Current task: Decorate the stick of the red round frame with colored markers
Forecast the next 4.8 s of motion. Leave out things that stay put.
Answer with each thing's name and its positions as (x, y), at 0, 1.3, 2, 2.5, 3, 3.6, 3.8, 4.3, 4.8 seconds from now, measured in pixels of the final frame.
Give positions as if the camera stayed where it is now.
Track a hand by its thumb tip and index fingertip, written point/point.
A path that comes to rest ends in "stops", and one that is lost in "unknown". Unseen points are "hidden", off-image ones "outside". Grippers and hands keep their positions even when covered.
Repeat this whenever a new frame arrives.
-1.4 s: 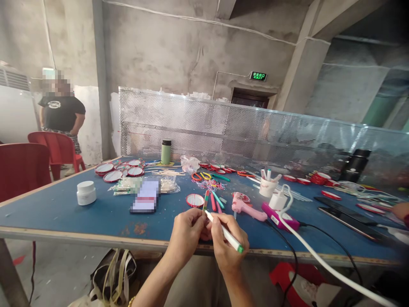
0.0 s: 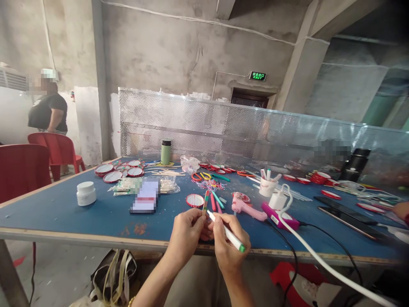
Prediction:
white marker with green end: (227, 231) (224, 232) (225, 232) (224, 231) (225, 232) (226, 223) (227, 221) (226, 228) (224, 227)
left hand: (210, 215)/(211, 223) (209, 216)/(209, 227) (209, 216)/(209, 227) (209, 216)/(210, 226) (210, 216)/(210, 225) (207, 212)/(205, 220) (208, 213)/(205, 217) (210, 217)/(207, 224) (210, 217)/(206, 226)
right hand: (218, 218)/(214, 219) (216, 219)/(211, 219) (216, 219)/(212, 219) (216, 219)/(211, 219) (217, 218)/(212, 219) (217, 214)/(212, 208) (217, 212)/(214, 206) (217, 216)/(212, 218) (214, 216)/(209, 218)

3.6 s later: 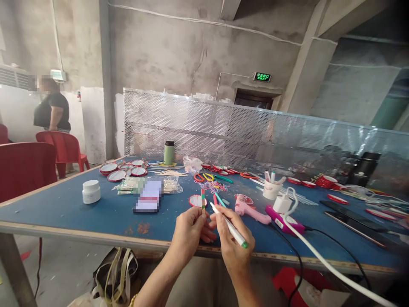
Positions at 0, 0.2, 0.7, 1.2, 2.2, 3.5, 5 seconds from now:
right hand: (220, 216)/(216, 210) (220, 214)/(217, 208) (220, 218)/(215, 219) (218, 218)/(212, 220) (219, 218)/(214, 220) (217, 218)/(212, 219) (216, 218)/(211, 220)

